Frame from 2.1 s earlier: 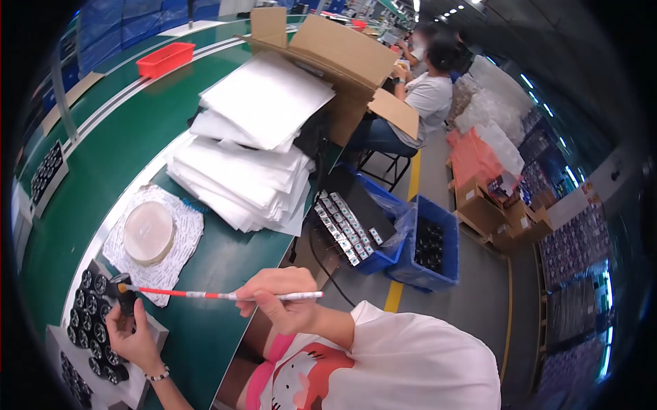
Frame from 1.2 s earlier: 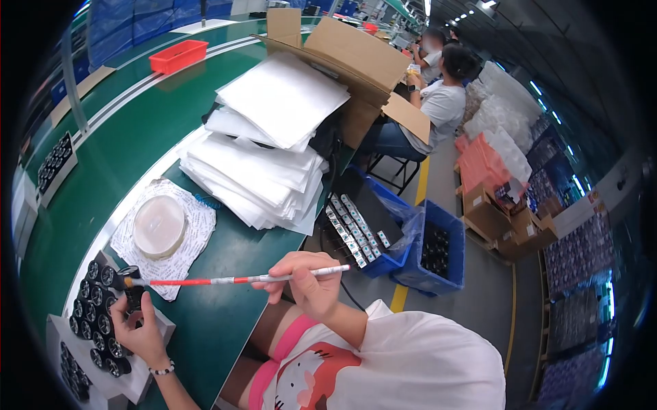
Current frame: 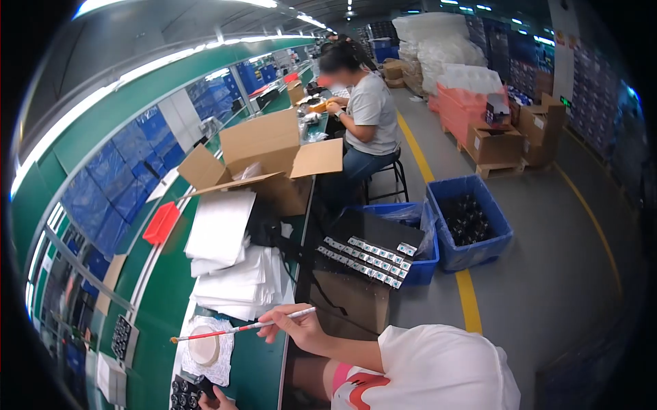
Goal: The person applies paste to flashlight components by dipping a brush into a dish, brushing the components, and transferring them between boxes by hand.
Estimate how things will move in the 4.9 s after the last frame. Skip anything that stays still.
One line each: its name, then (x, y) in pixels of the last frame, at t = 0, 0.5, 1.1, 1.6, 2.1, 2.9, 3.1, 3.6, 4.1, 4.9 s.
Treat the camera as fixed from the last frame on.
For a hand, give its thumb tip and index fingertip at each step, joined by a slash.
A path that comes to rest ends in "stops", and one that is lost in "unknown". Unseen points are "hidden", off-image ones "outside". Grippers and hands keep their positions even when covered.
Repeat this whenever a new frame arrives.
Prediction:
red and white long-handled brush: (243, 328) (297, 321) (254, 348) (227, 351) (223, 359) (226, 361) (224, 359) (224, 363) (229, 353) (221, 363)
black cylindrical flashlight head: (207, 388) (211, 394) (204, 401) (193, 385) (197, 390) stops
left hand: (215, 386)/(207, 391) (221, 391)/(213, 398) (218, 400)/(204, 407) (204, 386)/(193, 393) (205, 389)/(198, 399) (202, 392)/(196, 402) (203, 392)/(198, 402) (204, 392)/(198, 402) (203, 393)/(197, 403) (199, 393)/(197, 401)
right hand: (275, 316)/(261, 322) (328, 306)/(309, 313) (300, 318)/(287, 326) (249, 323)/(243, 332) (233, 333)/(230, 342) (239, 340)/(236, 346) (242, 340)/(234, 346) (238, 347)/(234, 350) (242, 336)/(237, 341) (233, 343)/(229, 349)

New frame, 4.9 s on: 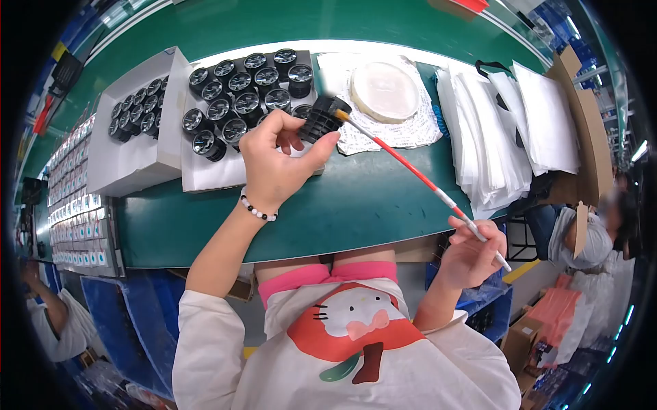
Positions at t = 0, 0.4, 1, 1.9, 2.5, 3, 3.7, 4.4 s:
red and white long-handled brush: (429, 186) (480, 193) (480, 206) (499, 157) (287, 154) (337, 148) (278, 142) (237, 148)
black cylindrical flashlight head: (323, 121) (239, 108) (237, 147) (245, 203) (271, 216) (266, 220) (268, 220) (251, 222)
left hand: (333, 137)/(303, 131) (247, 139)/(227, 110) (242, 181)/(233, 143) (256, 231)/(232, 217) (269, 244)/(241, 225) (248, 240)/(226, 232) (264, 245)/(236, 226) (257, 241)/(227, 218)
right hand: (499, 242)/(482, 225) (518, 259)/(509, 243) (515, 264)/(505, 250) (427, 217)/(454, 231) (299, 260)/(333, 236) (306, 257)/(343, 248) (301, 234)/(294, 220) (284, 231)/(275, 219)

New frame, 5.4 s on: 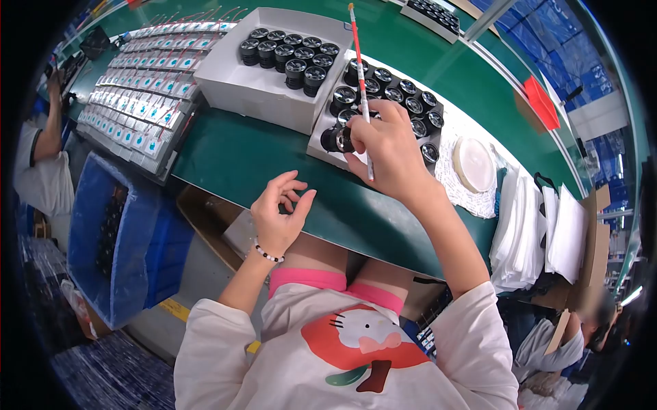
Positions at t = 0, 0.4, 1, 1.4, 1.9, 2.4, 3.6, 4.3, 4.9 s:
red and white long-handled brush: (361, 84) (349, 90) (344, 90) (338, 86) (334, 88) (558, 222) (555, 306) (552, 268) (546, 261)
black cylindrical flashlight head: (295, 74) (295, 74) (295, 74) (295, 74) (295, 74) (295, 74) (281, 40) (381, 219) (383, 218)
left hand: (305, 192)/(293, 172) (302, 189)/(287, 167) (300, 188)/(289, 170) (296, 189)/(287, 171) (294, 187)/(289, 172) (294, 184)/(283, 171) (292, 51)/(269, 47) (382, 233)/(375, 210) (386, 231)/(373, 209)
right hand: (359, 153)/(362, 142) (349, 152)/(352, 142) (346, 149)/(348, 140) (344, 141)/(342, 133) (334, 146)/(340, 133) (503, 245)/(509, 251) (521, 314)/(517, 315) (520, 336)/(518, 298) (521, 330)/(521, 290)

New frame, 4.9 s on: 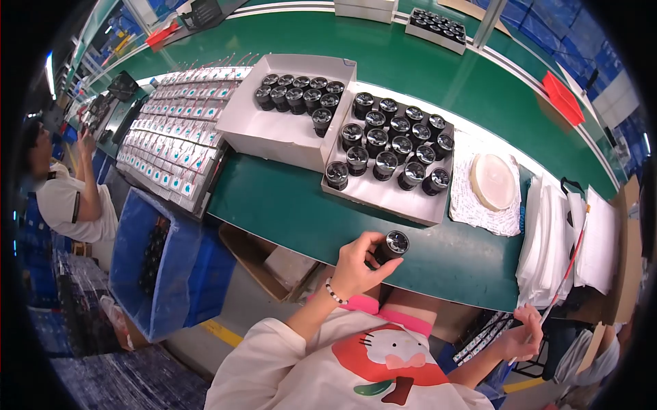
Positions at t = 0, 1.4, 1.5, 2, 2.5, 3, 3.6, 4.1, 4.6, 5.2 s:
red and white long-handled brush: (565, 279) (560, 316) (561, 318) (559, 334) (560, 318) (550, 284) (549, 275) (542, 267) (529, 264) (523, 257)
right hand: (535, 355)/(537, 313) (530, 374)/(547, 334) (532, 376)/(548, 336) (528, 391)/(542, 353) (529, 379)/(542, 341) (535, 351)/(540, 312) (531, 340)/(540, 302) (543, 335)/(541, 302) (540, 320)/(533, 295) (539, 316)/(529, 291)

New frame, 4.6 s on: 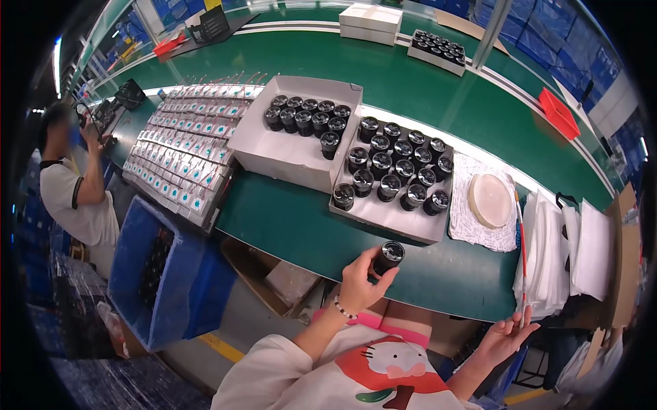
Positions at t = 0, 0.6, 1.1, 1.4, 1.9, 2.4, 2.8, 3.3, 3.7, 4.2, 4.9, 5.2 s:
red and white long-handled brush: (525, 277) (519, 270) (576, 213) (567, 193) (564, 190) (567, 188) (563, 184) (557, 181) (539, 169) (545, 181) (513, 191) (496, 197)
black cylindrical flashlight head: (388, 258) (390, 262) (319, 243) (315, 240) (317, 243) (320, 244) (319, 246) (318, 248) (307, 243) (427, 124) (386, 126) (422, 151)
left hand: (395, 268)/(382, 248) (395, 274)/(381, 251) (330, 248)/(309, 228) (331, 243)/(305, 224) (335, 245)/(312, 226) (331, 244)/(306, 227) (335, 248)/(305, 229) (334, 251)/(304, 232) (320, 243)/(294, 227) (440, 140)/(420, 110) (398, 140)/(379, 119) (425, 161)/(414, 142)
right hand: (536, 328)/(529, 305) (535, 324)/(525, 301) (573, 268)/(573, 241) (568, 246)/(567, 229) (564, 247)/(561, 227) (564, 257)/(561, 228) (562, 251)/(559, 226) (559, 245)/(554, 219) (561, 236)/(551, 216) (574, 227)/(562, 216) (561, 215)/(547, 217) (560, 220)/(538, 220)

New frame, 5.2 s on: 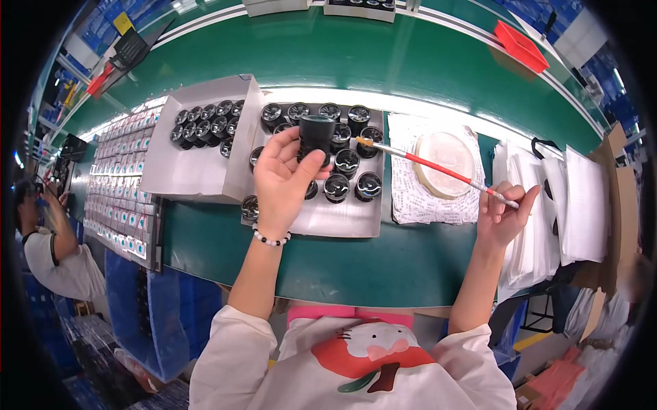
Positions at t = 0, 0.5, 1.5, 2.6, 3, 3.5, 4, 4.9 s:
red and white long-handled brush: (443, 170) (433, 178) (422, 165) (412, 166) (404, 168) (407, 166) (410, 166) (415, 165)
black cylindrical flashlight head: (316, 139) (321, 144) (307, 138) (306, 138) (307, 137) (300, 134) stops
left hand: (320, 154)/(306, 130) (328, 160)/(311, 131) (324, 154)/(294, 124) (319, 155)/(292, 125) (316, 154)/(291, 125) (310, 150)/(290, 125) (307, 148)/(289, 126) (298, 148)/(285, 127)
right hand: (539, 190)/(507, 198) (522, 191)/(499, 198) (501, 193)/(480, 193) (488, 202)/(476, 195) (475, 210)/(464, 198) (476, 206)/(467, 197) unknown

